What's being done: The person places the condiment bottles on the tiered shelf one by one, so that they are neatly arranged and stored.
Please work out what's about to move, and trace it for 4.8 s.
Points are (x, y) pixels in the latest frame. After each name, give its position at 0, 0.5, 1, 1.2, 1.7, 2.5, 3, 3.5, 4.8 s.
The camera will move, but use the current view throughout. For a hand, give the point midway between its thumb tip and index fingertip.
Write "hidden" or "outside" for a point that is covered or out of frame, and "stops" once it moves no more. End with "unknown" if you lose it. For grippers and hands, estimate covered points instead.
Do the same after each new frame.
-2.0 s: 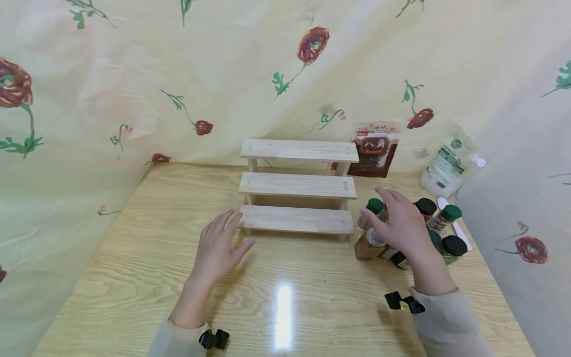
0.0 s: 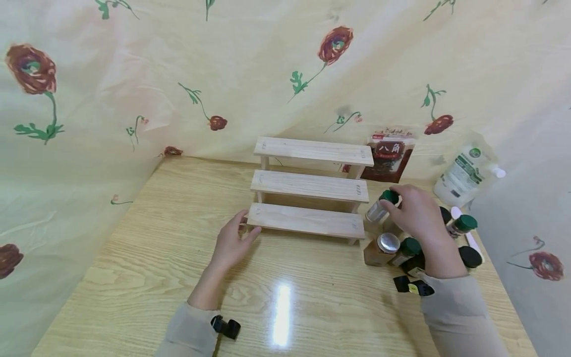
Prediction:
small green-capped bottle of white seasoning: (381, 206) (378, 202) (369, 192) (365, 185) (352, 170) (331, 151) (315, 140) (303, 134) (282, 129)
right hand: (394, 196) (389, 190) (380, 180) (376, 174) (363, 157) (340, 137) (322, 125) (310, 116) (288, 116)

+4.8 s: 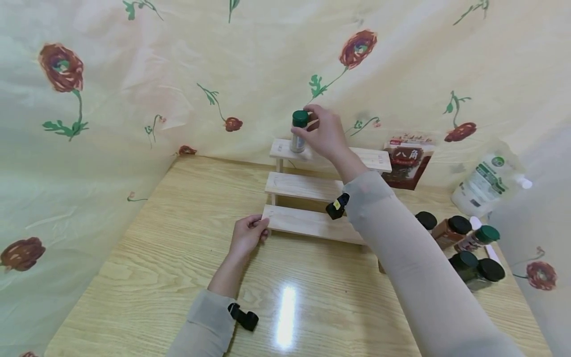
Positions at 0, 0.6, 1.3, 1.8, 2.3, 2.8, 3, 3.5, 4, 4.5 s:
black-capped jar of grey-beige powder: (424, 222) (424, 222) (424, 222) (424, 222) (424, 222) (424, 222) (424, 222) (433, 230) stops
right hand: (306, 119) (328, 130) (358, 142) (393, 155) (416, 176) (430, 197) (430, 208) (432, 222) stops

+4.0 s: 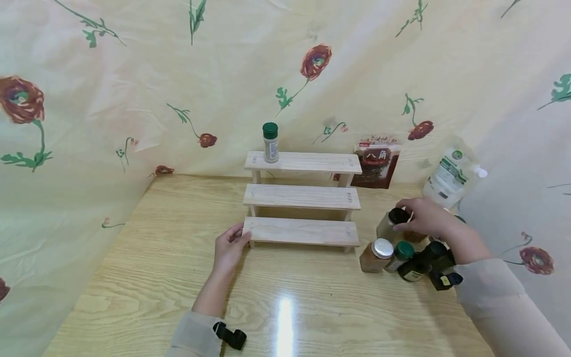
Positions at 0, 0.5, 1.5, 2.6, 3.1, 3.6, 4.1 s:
black-capped jar of grey-beige powder: (392, 224) (392, 223) (394, 193) (373, 166) (358, 157) (338, 150) (317, 145)
right hand: (402, 220) (403, 219) (407, 186) (386, 154) (371, 145) (348, 138) (325, 134)

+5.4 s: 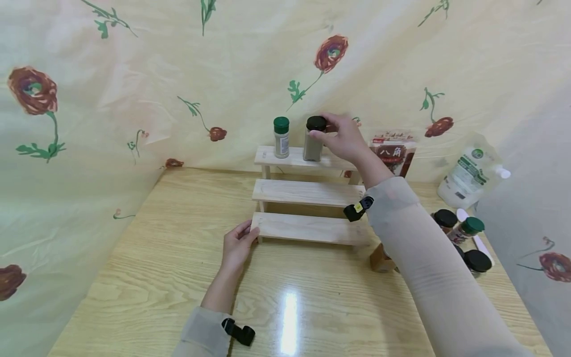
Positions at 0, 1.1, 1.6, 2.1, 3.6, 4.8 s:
right hand: (320, 125) (366, 142) (389, 157) (409, 170) (447, 210) (441, 211)

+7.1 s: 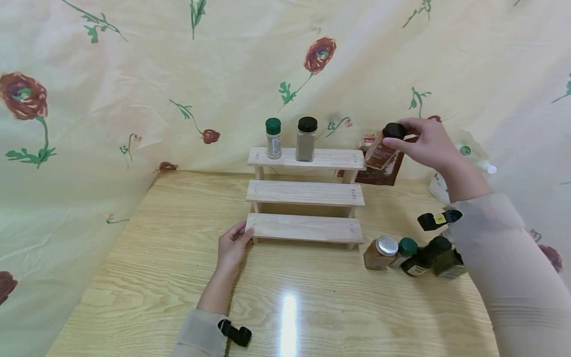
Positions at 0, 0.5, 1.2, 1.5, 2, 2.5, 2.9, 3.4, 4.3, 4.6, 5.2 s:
black-capped jar of red spice: (385, 147) (368, 142) (350, 140) stops
right hand: (397, 135) (380, 131) (357, 128) (355, 128) (366, 137) (384, 150) (404, 159) (433, 170) (465, 204) (467, 212) (468, 225)

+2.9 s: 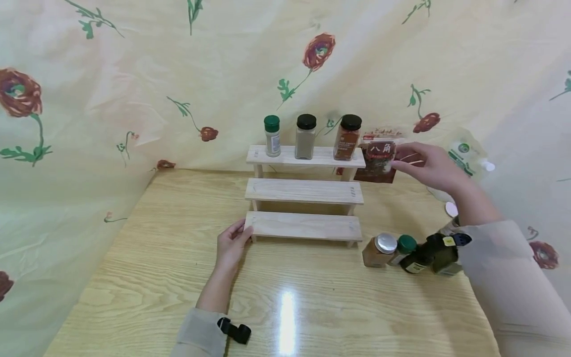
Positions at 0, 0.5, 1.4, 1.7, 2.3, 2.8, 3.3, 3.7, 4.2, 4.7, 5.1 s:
small green-capped bottle of reddish-brown spice: (451, 226) (451, 226) (451, 226) (457, 226) (458, 226) (460, 217) (454, 198) (436, 185) (402, 175) (383, 171) (369, 170)
right hand: (403, 157) (432, 168) (464, 202) (466, 210) (467, 223) (473, 212) (467, 192) (448, 177) (411, 170) (391, 165) (376, 164)

